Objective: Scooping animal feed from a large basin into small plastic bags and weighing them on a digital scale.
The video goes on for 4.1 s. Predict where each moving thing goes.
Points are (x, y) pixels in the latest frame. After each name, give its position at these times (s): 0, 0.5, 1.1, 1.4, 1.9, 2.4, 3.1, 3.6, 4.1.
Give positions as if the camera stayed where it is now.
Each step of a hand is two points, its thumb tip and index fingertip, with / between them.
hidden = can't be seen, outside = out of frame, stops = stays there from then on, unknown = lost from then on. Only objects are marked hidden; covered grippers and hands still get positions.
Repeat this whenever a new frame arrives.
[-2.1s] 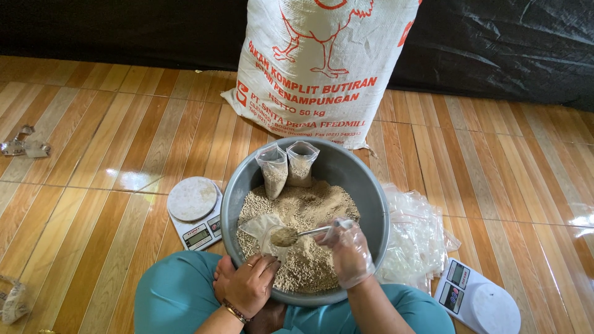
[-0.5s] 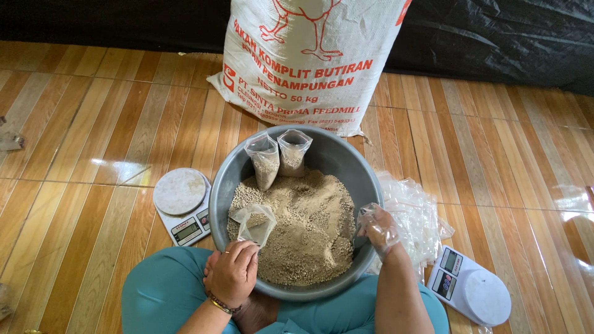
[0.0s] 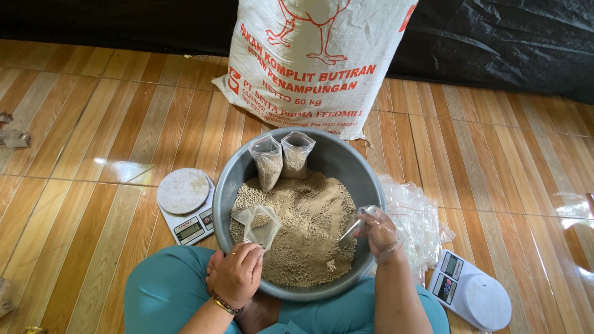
metal spoon: (349, 232) (308, 234) (326, 210) (359, 221) (359, 233) (349, 240) (310, 239) (320, 210) (354, 224)
left hand: (260, 257)/(263, 248) (266, 264)/(272, 255) stops
right hand: (362, 214)/(361, 213) (343, 220)/(334, 222) (357, 222)/(352, 216) (364, 217)/(362, 211) (364, 220)/(365, 221) (361, 222)/(356, 220) (347, 221)/(338, 223) (351, 224)/(345, 216) (360, 219)/(357, 214)

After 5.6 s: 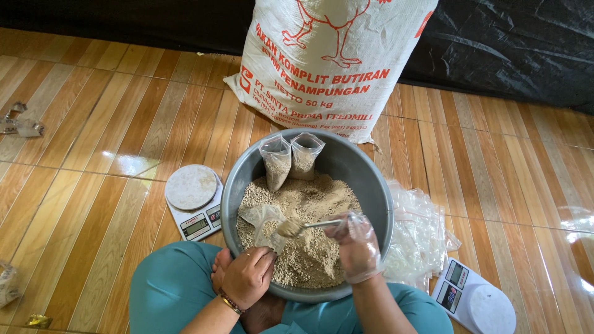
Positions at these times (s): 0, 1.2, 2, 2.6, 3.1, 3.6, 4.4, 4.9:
metal spoon: (309, 225) (356, 217) (351, 238) (315, 239) (293, 231) (301, 222) (359, 230) (364, 246)
left hand: (271, 263)/(275, 255) (260, 259)/(262, 253) (248, 261)/(252, 251) (206, 244)/(206, 232) (252, 239)/(246, 242) (250, 245)/(246, 247) (196, 243)/(196, 233) (194, 243)/(194, 232)
right hand: (348, 221)/(342, 225) (359, 220)/(358, 215) (363, 220)/(360, 220) (346, 219)/(342, 220) (329, 221)/(323, 223) (359, 255)/(322, 243) (366, 222)/(366, 218) (370, 228)/(368, 230)

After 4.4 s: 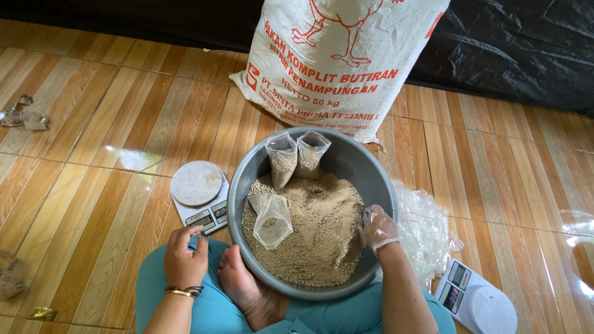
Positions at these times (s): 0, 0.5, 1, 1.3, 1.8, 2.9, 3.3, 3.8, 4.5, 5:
metal spoon: (362, 230) (368, 246) (359, 241) (345, 238) (312, 231) (360, 218) (366, 240) (359, 245) (339, 242) (308, 233)
right hand: (370, 222)/(370, 218) (375, 228)/(372, 231) (375, 221)/(373, 220) (368, 218)/(364, 220) (349, 220)/(341, 219) (370, 217)/(370, 212) (374, 226)/(373, 227) (371, 222)/(368, 225) (361, 217)/(358, 221) (342, 217)/(337, 217)

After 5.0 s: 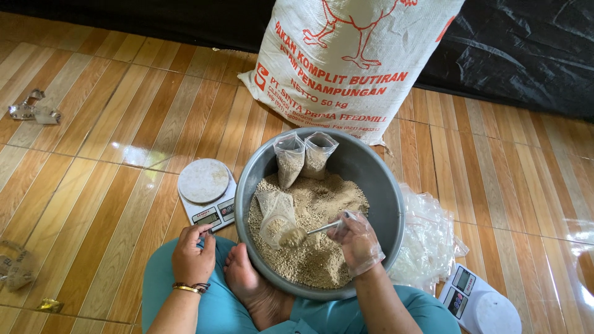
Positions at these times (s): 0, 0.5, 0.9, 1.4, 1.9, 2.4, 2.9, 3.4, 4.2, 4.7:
metal spoon: (313, 232) (309, 219) (370, 211) (363, 234) (366, 242) (360, 243) (340, 240) (305, 227) (372, 211) (364, 229)
right hand: (347, 216)/(342, 217) (336, 249)/(332, 240) (378, 213)/(377, 208) (366, 238)/(372, 226) (373, 223)/(367, 227) (374, 220)/(372, 221) (366, 214)/(361, 221) (341, 218)/(334, 219) (386, 213)/(386, 211) (375, 227)/(376, 224)

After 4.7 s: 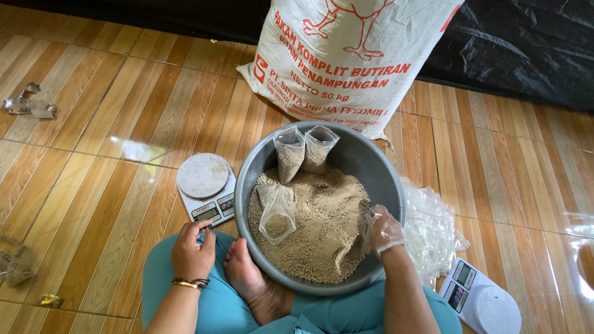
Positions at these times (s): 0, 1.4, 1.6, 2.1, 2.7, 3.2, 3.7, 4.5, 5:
metal spoon: (365, 225) (334, 233) (320, 232) (301, 225) (363, 212) (359, 225) (360, 238) (360, 234) (318, 224)
right hand: (375, 223)/(376, 219) (365, 211)/(360, 212) (355, 212)/(349, 214) (313, 254)/(320, 252) (373, 224)/(375, 220) (362, 218)/(364, 220) (367, 230)/(365, 233) (379, 218)/(373, 218) (348, 218)/(337, 223)

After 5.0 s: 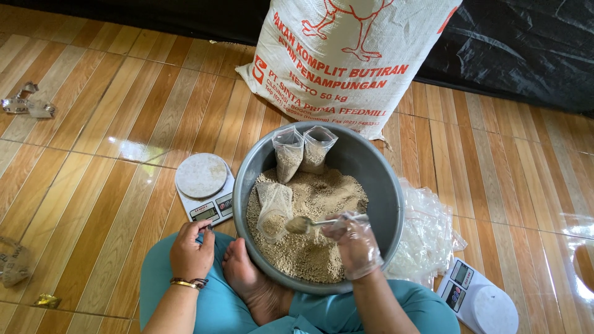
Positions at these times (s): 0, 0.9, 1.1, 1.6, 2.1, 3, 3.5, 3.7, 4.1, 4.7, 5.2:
metal spoon: (317, 224) (340, 228) (341, 231) (327, 225) (306, 217) (335, 227) (311, 220) (301, 219) (330, 221) (334, 226) (310, 220)
right hand: (347, 218)/(337, 222) (351, 212)/(350, 210) (354, 214)/(351, 209) (354, 218)/(349, 223) (329, 236)/(324, 230) (359, 215)/(354, 213) (337, 227)/(333, 221) (328, 230)/(317, 224) (346, 218)/(341, 215) (362, 215)/(358, 211) (336, 230)/(331, 218)

